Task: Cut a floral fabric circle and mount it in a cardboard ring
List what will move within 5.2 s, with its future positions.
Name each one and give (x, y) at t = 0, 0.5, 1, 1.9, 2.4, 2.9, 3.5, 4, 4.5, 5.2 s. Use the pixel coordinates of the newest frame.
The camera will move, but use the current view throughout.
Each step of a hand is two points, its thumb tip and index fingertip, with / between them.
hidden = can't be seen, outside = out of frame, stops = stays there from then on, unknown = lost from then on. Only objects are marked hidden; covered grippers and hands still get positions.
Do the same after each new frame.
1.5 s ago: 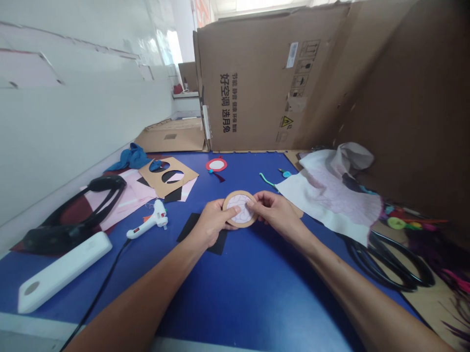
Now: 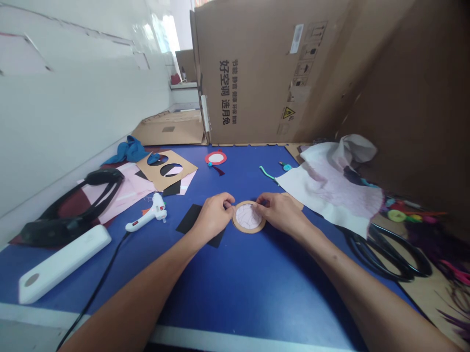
cardboard ring: (249, 217) (249, 211) (260, 190) (259, 196) stops
left hand: (230, 209)/(236, 205) (227, 202)/(232, 199) (234, 208)/(237, 207) (227, 209)/(230, 212) stops
right hand: (256, 205)/(257, 210) (252, 194)/(261, 202) (267, 181)/(275, 190) (263, 203)/(261, 206) (262, 207)/(260, 209) (263, 209)/(261, 212) (261, 209)/(260, 212) (262, 209)/(260, 213) (262, 209)/(260, 212) (259, 209)/(262, 214)

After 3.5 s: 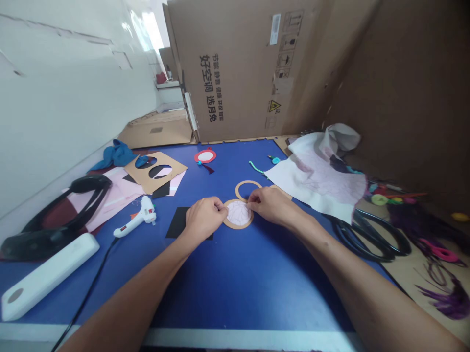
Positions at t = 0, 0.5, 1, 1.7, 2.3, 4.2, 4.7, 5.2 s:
left hand: (222, 210)/(223, 213) (222, 212)/(223, 215) (222, 212)/(222, 216) (221, 210)/(221, 212) (213, 203)/(227, 200) unknown
right hand: (251, 204)/(251, 208) (252, 205)/(250, 208) (252, 205)/(251, 208) (249, 205)/(252, 209) (251, 203)/(251, 208) (255, 215)/(244, 220) (254, 211)/(243, 217) (253, 209)/(258, 208)

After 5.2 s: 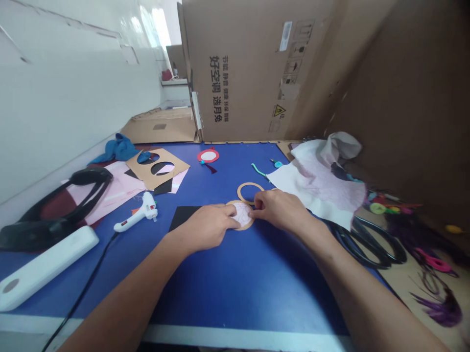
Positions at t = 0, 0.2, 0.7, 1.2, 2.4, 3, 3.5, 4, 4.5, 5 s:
cardboard ring: (250, 193) (250, 193) (250, 193) (250, 193) (250, 193) (250, 193) (250, 193) (250, 194) (250, 194) (257, 184)
left hand: (223, 226)/(236, 233) (222, 225)/(237, 232) (223, 223)/(237, 233) (222, 216)/(232, 209) (222, 221)/(230, 212) (222, 220)/(232, 210) (223, 220)/(232, 209) (222, 200)/(223, 194) (240, 191)/(235, 192) (252, 180)/(247, 179)
right hand: (254, 210)/(260, 210) (262, 201)/(261, 204) (258, 205)/(254, 208) (242, 200)/(244, 209) (246, 211)/(245, 219) (262, 196)/(257, 197) (259, 203)/(256, 204) (258, 204)/(255, 207) (256, 202)/(253, 206) (262, 189)/(259, 190)

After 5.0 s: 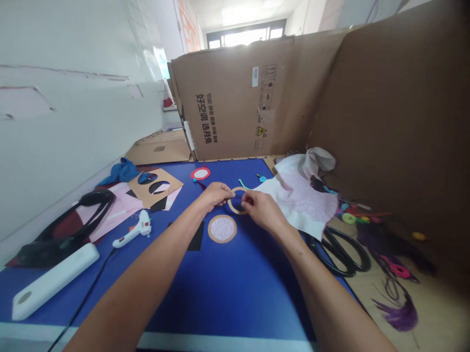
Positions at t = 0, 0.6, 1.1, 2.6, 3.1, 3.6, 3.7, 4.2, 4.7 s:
cardboard ring: (239, 200) (223, 218) (222, 225) (223, 229) stops
left hand: (236, 196)/(231, 196) (214, 214)/(211, 213) (210, 224)/(214, 222) (225, 242)/(226, 226) stops
right hand: (245, 204)/(242, 206) (235, 212)/(237, 218) (236, 220)/(236, 224) (239, 220)/(237, 223) (238, 219)/(239, 224) (237, 220)/(238, 225) (236, 218)/(238, 225) (235, 219)/(234, 225) (234, 215)/(235, 216)

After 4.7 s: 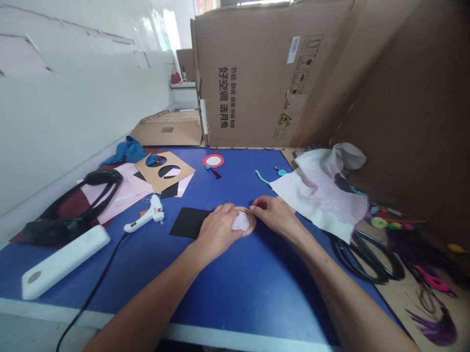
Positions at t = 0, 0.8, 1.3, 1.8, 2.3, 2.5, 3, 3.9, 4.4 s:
cardboard ring: (242, 221) (241, 218) (241, 218) (241, 205) (240, 206) (240, 206) (240, 206) (240, 213) (238, 210)
floral fabric circle: (241, 221) (241, 220) (241, 220) (241, 205) (240, 206) (240, 206) (240, 206) (240, 209) (237, 206)
round cardboard backing: (241, 222) (241, 221) (241, 221) (241, 206) (240, 207) (240, 207) (240, 207) (240, 208) (236, 205)
left hand: (241, 232)/(242, 221) (243, 232)/(243, 220) (243, 231)/(243, 217) (229, 196)/(229, 189) (232, 202)/(235, 199) (231, 203)/(235, 198) (232, 201)/(236, 197) (238, 205)/(235, 201) (231, 204)/(230, 198)
right hand: (252, 207)/(253, 208) (248, 203)/(250, 198) (249, 214)/(246, 203) (249, 200)/(252, 188) (248, 201)/(250, 190) (248, 201)/(250, 190) (248, 200)/(249, 191) (243, 203)/(244, 196) (247, 199)/(253, 204)

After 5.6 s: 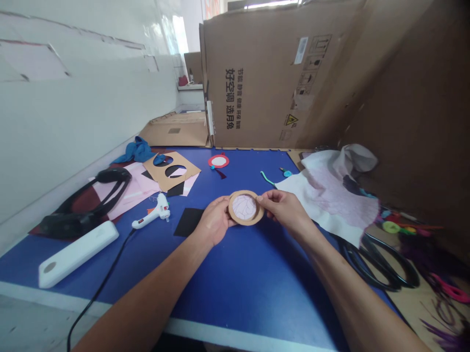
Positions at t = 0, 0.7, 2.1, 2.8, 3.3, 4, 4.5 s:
left hand: (233, 199)/(234, 199) (240, 206)/(239, 201) (237, 199)/(238, 201) (243, 206)/(244, 202) stops
right hand: (253, 197)/(261, 203) (256, 199)/(260, 205) (251, 199)/(257, 207) (250, 195)/(254, 205) (249, 197)/(252, 204) (246, 200)/(253, 208) (248, 203)/(254, 211)

